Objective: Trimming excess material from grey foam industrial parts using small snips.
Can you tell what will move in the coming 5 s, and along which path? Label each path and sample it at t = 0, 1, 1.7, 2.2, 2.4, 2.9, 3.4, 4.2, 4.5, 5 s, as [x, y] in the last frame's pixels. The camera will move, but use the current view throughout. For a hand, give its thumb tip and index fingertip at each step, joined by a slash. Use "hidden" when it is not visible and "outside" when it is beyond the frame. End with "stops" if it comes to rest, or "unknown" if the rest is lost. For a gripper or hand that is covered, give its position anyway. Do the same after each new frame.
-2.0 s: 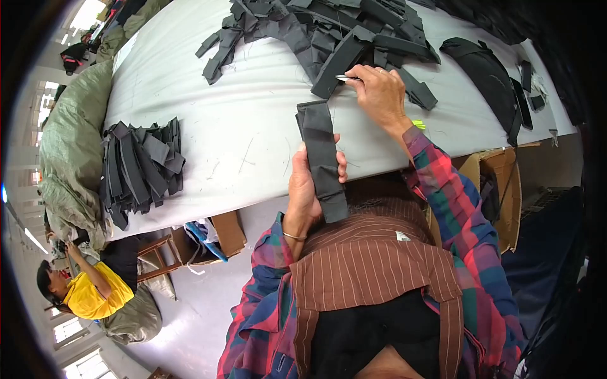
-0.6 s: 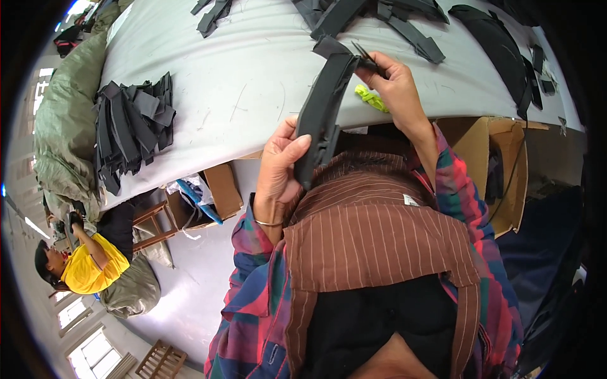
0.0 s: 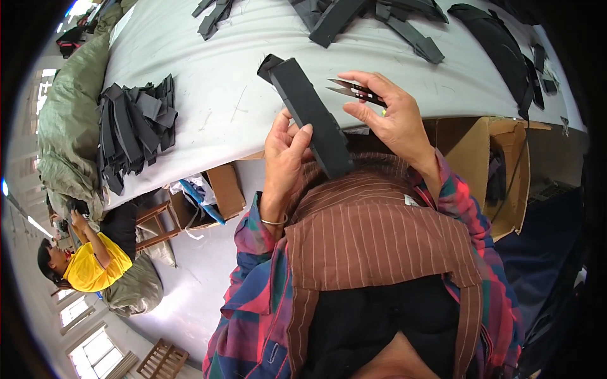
grey padded fabric strap: [309, 114] [304, 70] [296, 89] [291, 86] [295, 85] [306, 86] [313, 100] [320, 117] [323, 119] [324, 120]
small snips with neon yellow cord: [358, 92] [369, 79] [359, 88] [342, 87] [342, 90] [339, 95] [335, 90] [349, 89] [338, 95] [338, 76]
left hand: [308, 125]/[304, 106] [328, 106]/[317, 73] [299, 97]/[313, 83] [309, 106]/[313, 89] [310, 109]/[317, 92] [318, 111]/[325, 100] [322, 119]/[330, 108] [329, 141]/[338, 127] [333, 143]/[341, 134] [335, 145]/[341, 133]
right hand: [345, 109]/[345, 77] [352, 84]/[347, 82] [343, 92]/[341, 81] [339, 93]/[335, 80] [337, 94]/[335, 83] [335, 101]/[334, 91] [329, 96]/[330, 87] [342, 88]/[345, 84] [335, 94]/[338, 89] [333, 77]/[337, 75]

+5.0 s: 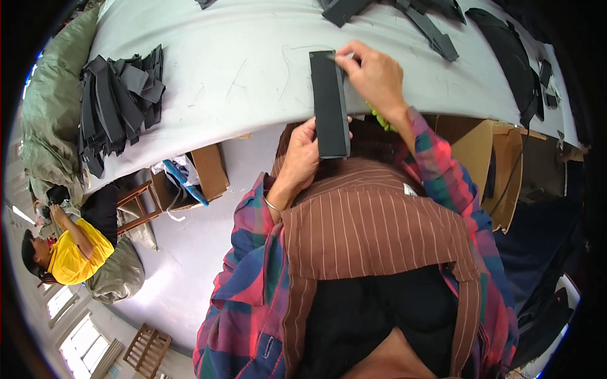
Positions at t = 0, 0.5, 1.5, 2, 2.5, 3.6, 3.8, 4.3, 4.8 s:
grey padded fabric strap: [329, 104] [304, 94] [304, 88] [330, 103] [316, 115] [326, 129] stops
small snips with neon yellow cord: [347, 60] [346, 122] [350, 106] [377, 55] [372, 85] [365, 120] [366, 119] [363, 123] [364, 124]
left hand: [339, 132]/[345, 120] [320, 118]/[320, 111] [320, 129]/[307, 88] [323, 140]/[323, 127] [310, 117]/[312, 102] [319, 131]/[325, 115] stops
right hand: [342, 60]/[345, 59] [339, 128]/[333, 119] [341, 110]/[337, 100] [353, 67]/[356, 73] [365, 89]/[362, 71] [361, 124]/[364, 115] [363, 122]/[364, 114] [360, 127]/[361, 119] [360, 128]/[363, 120]

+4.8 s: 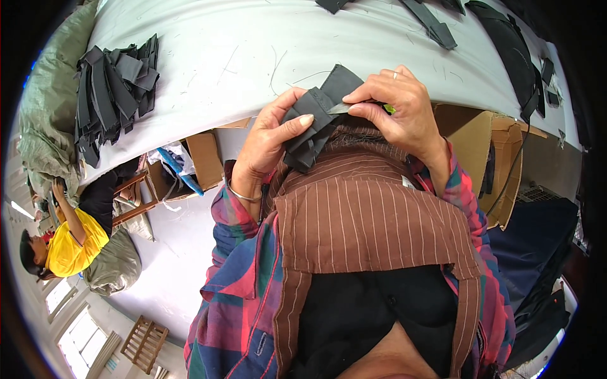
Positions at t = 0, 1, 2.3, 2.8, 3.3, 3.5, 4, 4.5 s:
grey padded fabric strap: [319, 114] [319, 114] [335, 70] [334, 74] [340, 84] [336, 78] [329, 76] [330, 78]
small snips with neon yellow cord: [356, 107] [357, 106] [368, 85] [361, 83] [376, 59] [369, 70] [366, 90] [367, 97]
left hand: [312, 116]/[316, 100] [312, 117]/[317, 102] [314, 99]/[302, 72] [326, 95]/[307, 54] [333, 106]/[336, 78] [328, 110]/[338, 81] [325, 105]/[329, 75] [327, 105]/[329, 79]
right hand: [352, 111]/[354, 102] [355, 109]/[360, 98] [358, 93]/[359, 76] [346, 99]/[350, 69] [357, 60]/[357, 60] [348, 68]/[348, 69] [355, 90]/[354, 84] [364, 102]/[363, 96]

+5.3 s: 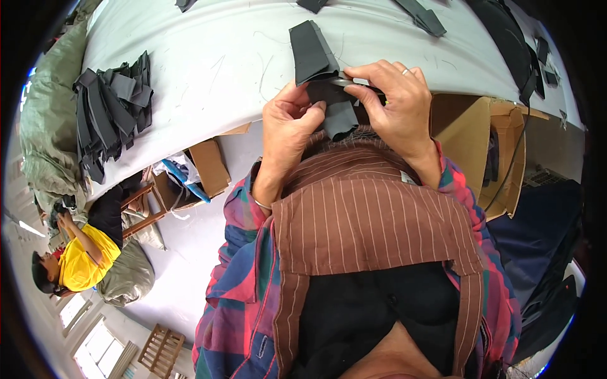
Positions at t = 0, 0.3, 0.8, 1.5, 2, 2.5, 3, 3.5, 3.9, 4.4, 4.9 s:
grey padded fabric strap: [321, 78] [318, 76] [313, 72] [316, 74] [327, 68] [305, 61] [309, 72] [320, 81] [315, 108] [316, 102] [316, 102]
small snips with neon yellow cord: [354, 84] [360, 82] [363, 81] [350, 134] [356, 73] [356, 92] [348, 110] [373, 69] [355, 56] [347, 50] [334, 59]
left hand: [323, 104]/[323, 78] [322, 104]/[322, 75] [318, 97]/[314, 70] [304, 81]/[305, 73] [324, 88]/[307, 64] [314, 85]/[310, 74] [315, 92]/[308, 86] [288, 85]/[285, 89] [300, 70]/[318, 61] [303, 67]/[319, 64] [304, 67]/[318, 63]
right hand: [348, 88]/[354, 76] [351, 85]/[358, 78] [358, 86]/[365, 73] [358, 124]/[343, 120] [335, 81]/[337, 81] [355, 100]/[355, 82] [348, 117]/[350, 105] [352, 85]/[355, 77] [335, 64]/[339, 73] [338, 58]/[340, 43] [337, 64]/[336, 55]

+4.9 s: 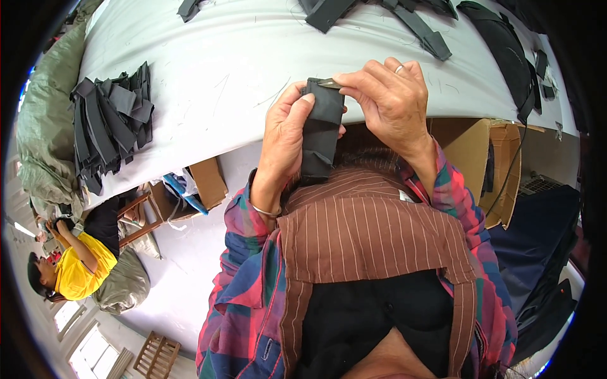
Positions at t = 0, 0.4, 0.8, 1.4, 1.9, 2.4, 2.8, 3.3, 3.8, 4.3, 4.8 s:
grey padded fabric strap: [322, 129] [319, 128] [315, 126] [310, 128] [312, 119] [313, 123] [312, 126] [308, 127] [310, 129] [314, 133] [316, 135]
small snips with neon yellow cord: [341, 85] [365, 76] [360, 88] [378, 77] [331, 66] [345, 105] [344, 113] [344, 112] [353, 101] [324, 119] [323, 122]
left hand: [311, 93]/[325, 88] [307, 94]/[322, 88] [303, 93]/[315, 85] [295, 98]/[306, 77] [302, 77]/[311, 76] [289, 80]/[312, 84] [282, 85]/[307, 85] [279, 87]/[305, 87] [281, 88]/[307, 87] [300, 88]/[298, 88] [302, 89]/[296, 94]
right hand: [344, 90]/[344, 82] [356, 82]/[357, 73] [357, 94]/[361, 85] [361, 88]/[364, 69] [323, 76]/[321, 64] [341, 112]/[344, 102] [338, 122]/[342, 109] [341, 117]/[345, 109] [347, 105]/[347, 99] [322, 124]/[327, 115] [323, 127]/[326, 118]

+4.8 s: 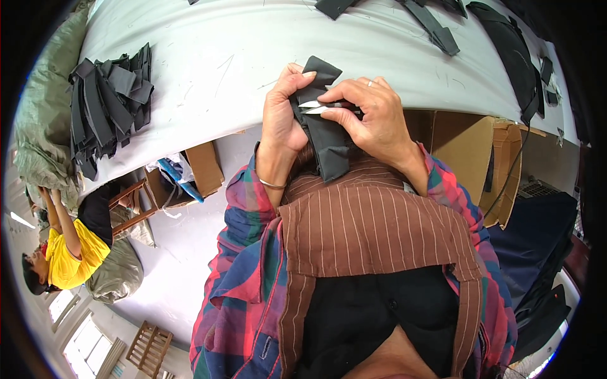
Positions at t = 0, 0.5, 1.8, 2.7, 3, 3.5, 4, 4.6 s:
grey padded fabric strap: [321, 120] [319, 121] [313, 117] [313, 114] [310, 106] [310, 108] [319, 116] [324, 75]
small snips with neon yellow cord: [328, 107] [340, 109] [361, 114] [354, 150] [334, 119] [335, 118] [355, 79] [362, 107]
left hand: [309, 73]/[302, 77] [303, 75]/[303, 78] [312, 107]/[289, 91] [321, 126]/[319, 126] [320, 131]/[311, 131] [317, 136]/[311, 131] [320, 138]/[312, 133] [316, 86]/[305, 83]
right hand: [328, 112]/[331, 103] [338, 113]/[341, 104] [340, 124]/[344, 118] [351, 143]/[345, 135] [336, 126]/[337, 112] [348, 118]/[348, 118] [345, 84]/[348, 72] [359, 103]/[342, 92]

